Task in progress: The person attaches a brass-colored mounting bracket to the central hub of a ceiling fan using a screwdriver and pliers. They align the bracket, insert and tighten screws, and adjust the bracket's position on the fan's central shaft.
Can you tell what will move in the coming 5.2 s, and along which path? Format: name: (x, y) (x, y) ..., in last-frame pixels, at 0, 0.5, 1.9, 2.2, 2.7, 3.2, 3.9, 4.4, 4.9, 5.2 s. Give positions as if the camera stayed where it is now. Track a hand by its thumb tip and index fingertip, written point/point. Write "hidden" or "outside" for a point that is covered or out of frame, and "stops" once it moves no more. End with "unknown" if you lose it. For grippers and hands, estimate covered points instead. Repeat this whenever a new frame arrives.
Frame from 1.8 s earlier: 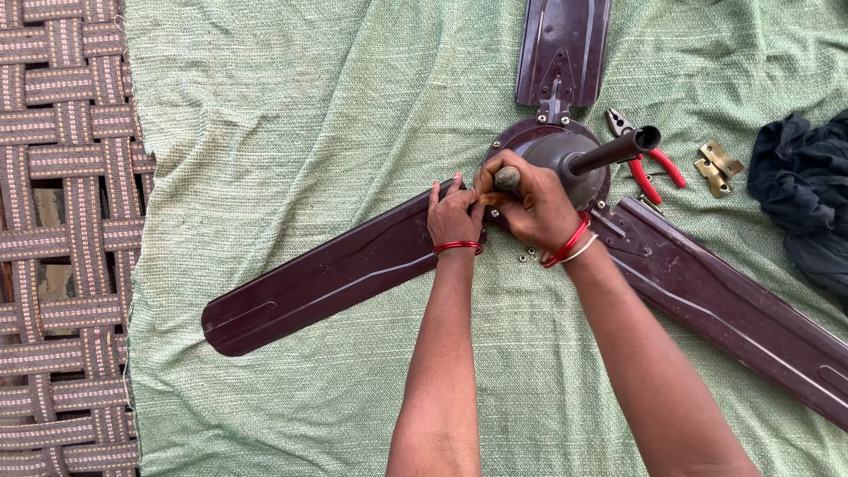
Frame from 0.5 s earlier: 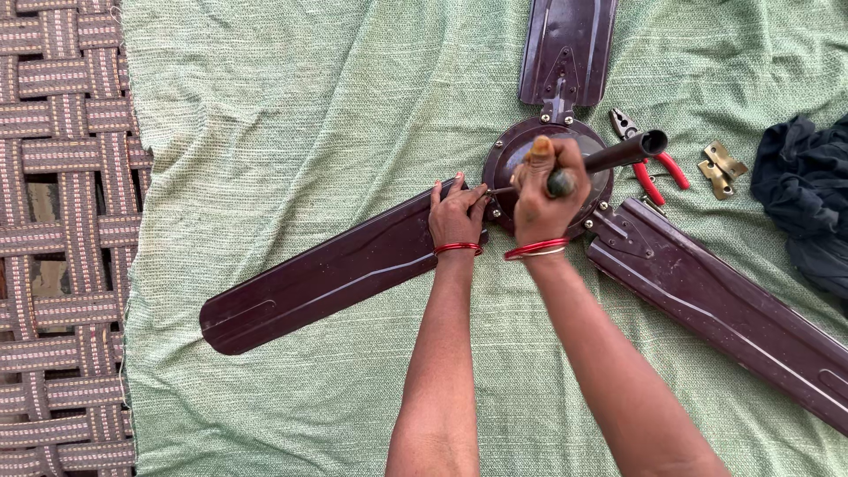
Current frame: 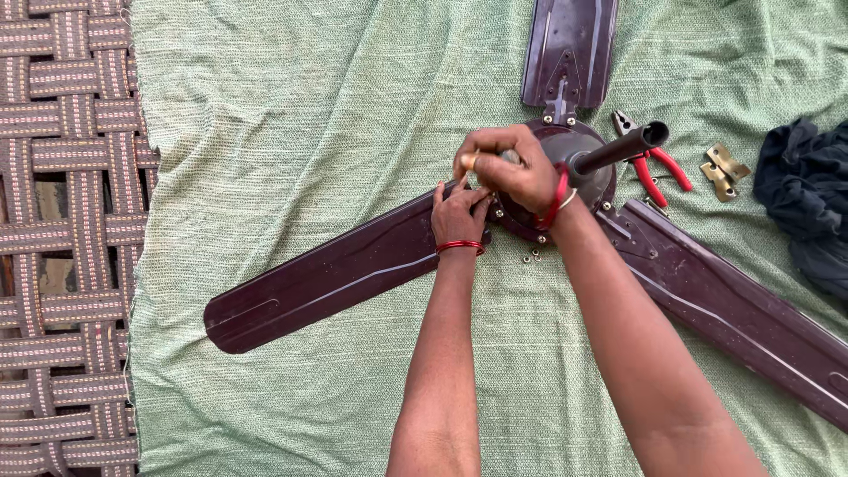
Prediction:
green-handled screwdriver: (488, 166) (523, 176) (530, 168) (527, 171) (583, 256) (559, 287) (544, 278) (548, 273) stops
right hand: (470, 165)/(463, 176) (508, 153)/(502, 162) (518, 144)/(509, 148) (511, 155)/(500, 158) (588, 250)/(581, 247) (609, 286)/(610, 282) (583, 280)/(605, 286) (588, 219)/(595, 208) (591, 218)/(591, 214) (575, 263)/(625, 182)

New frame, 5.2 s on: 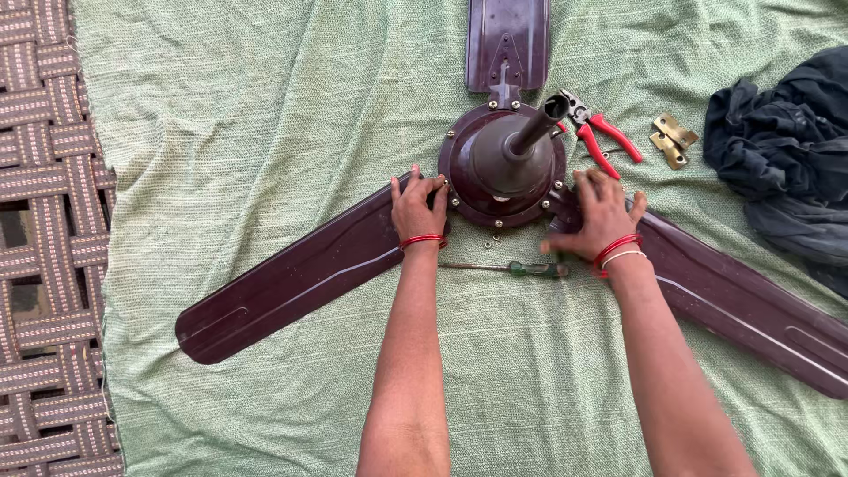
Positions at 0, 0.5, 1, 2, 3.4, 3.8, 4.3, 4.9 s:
fan downrod with cone canopy: (533, 130) (533, 130) (538, 117) (543, 133) (524, 138) (525, 131) (513, 137) (512, 138)
left hand: (445, 186)/(442, 183) (547, 198)/(496, 127) (553, 146)/(527, 114) (548, 181)/(511, 116) (494, 201)/(446, 150) (556, 125)/(544, 107) (557, 126)/(538, 128) (554, 123)/(538, 128)
right hand: (541, 254)/(579, 171) (560, 258)/(566, 184) (563, 260)/(566, 181) (514, 213)/(526, 175) (505, 215)/(548, 147) (509, 208)/(546, 139) (635, 166)/(637, 160) (655, 156)/(672, 145)

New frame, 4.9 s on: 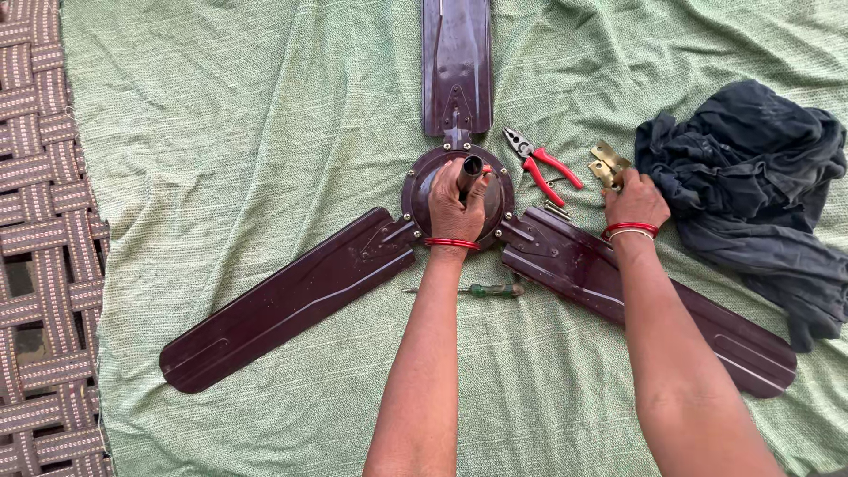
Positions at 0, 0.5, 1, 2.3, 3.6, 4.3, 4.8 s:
brass bracket plate: (606, 175) (594, 167) (501, 182) (467, 211) (465, 183) (464, 167) (467, 157)
fan downrod with cone canopy: (466, 180) (470, 178) (474, 174) (479, 167) (465, 172) stops
left hand: (490, 171)/(479, 174) (494, 172)/(481, 174) (490, 176)/(476, 177) (481, 179)/(469, 166) (464, 175)/(467, 138) (459, 175)/(469, 151) (460, 172)/(471, 152)
right hand: (605, 190)/(620, 180) (580, 185)/(594, 173) (491, 196)/(508, 158) (468, 198)/(477, 161) (455, 176)/(471, 142) (537, 204)/(537, 194) (564, 208)/(565, 201)

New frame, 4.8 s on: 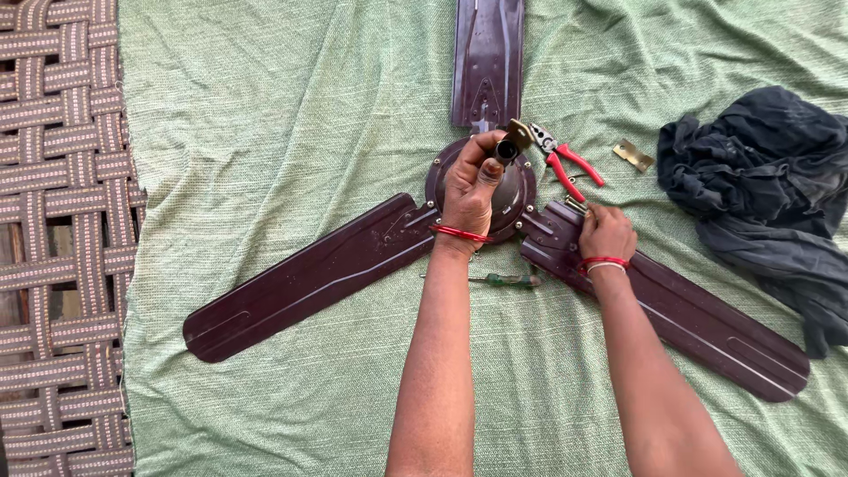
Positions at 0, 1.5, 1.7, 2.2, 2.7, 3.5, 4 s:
brass bracket plate: (519, 135) (524, 137) (525, 138) (528, 137) (526, 138) (540, 139) (536, 138)
long metal bolt: (576, 205) (572, 197) (575, 193) (576, 143) (541, 146) hidden hidden
right hand: (588, 213)/(589, 206) (561, 197)/(568, 192) (569, 192)/(575, 186) (599, 133)/(593, 122) (569, 130)/(569, 123) (560, 140)/(560, 133) (547, 143)/(547, 138)

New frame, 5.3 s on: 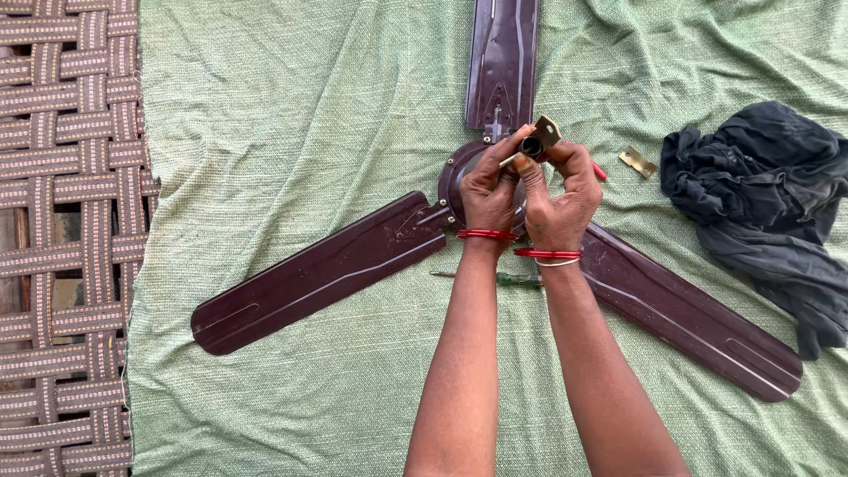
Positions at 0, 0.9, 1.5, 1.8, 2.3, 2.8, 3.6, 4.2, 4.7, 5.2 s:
brass bracket plate: (637, 163) (637, 163) (637, 163) (637, 163) (637, 163) (637, 163) (637, 163) (637, 163) (642, 143) (628, 153)
left hand: (523, 160)/(521, 133) (516, 183)/(504, 143) (521, 181)/(510, 152) (489, 191)/(487, 141) (528, 158)/(532, 125) (530, 166)/(540, 133) (527, 160)/(544, 131) (521, 159)/(532, 129) (524, 153)/(532, 126) (524, 151)/(530, 126)
right hand: (518, 156)/(541, 154) (523, 160)/(543, 153) (530, 157)/(545, 155) (529, 156)/(545, 154) (529, 156)/(548, 153) (528, 163)/(550, 159) (536, 171)/(551, 152) (606, 185)/(608, 178) (625, 177)/(639, 141) (627, 161)/(628, 154)

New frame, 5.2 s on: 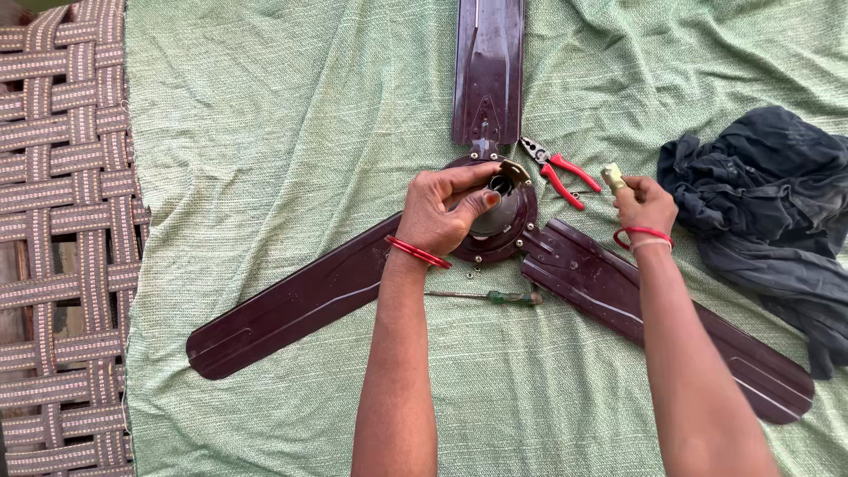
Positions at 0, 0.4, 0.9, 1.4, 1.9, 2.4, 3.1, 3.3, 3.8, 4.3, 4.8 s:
brass bracket plate: (616, 182) (553, 222) (502, 252) (481, 267) (498, 253) (479, 274) (469, 267) (464, 273) (457, 274) (458, 277) (464, 277)
fan downrod with cone canopy: (494, 195) (497, 201) (496, 209) (493, 212) (494, 210) (495, 213) stops
left hand: (497, 196)/(501, 170) (496, 201)/(504, 176) (494, 204)/(505, 178) (501, 208)/(507, 180) (503, 208)/(507, 179) (502, 204)/(508, 178) (477, 189)/(505, 174) (473, 208)/(505, 178) (497, 229)/(511, 175) (493, 220)/(510, 173) (498, 234)/(509, 177)
right hand: (619, 185)/(620, 177) (571, 231)/(575, 208) (535, 228)/(546, 204) (528, 215)/(526, 207) (537, 217)/(544, 210) (517, 250)/(527, 243) (508, 230)/(523, 226) (501, 230)/(516, 228) (499, 225)/(509, 225) (503, 226)/(506, 228) (511, 226)/(514, 233)

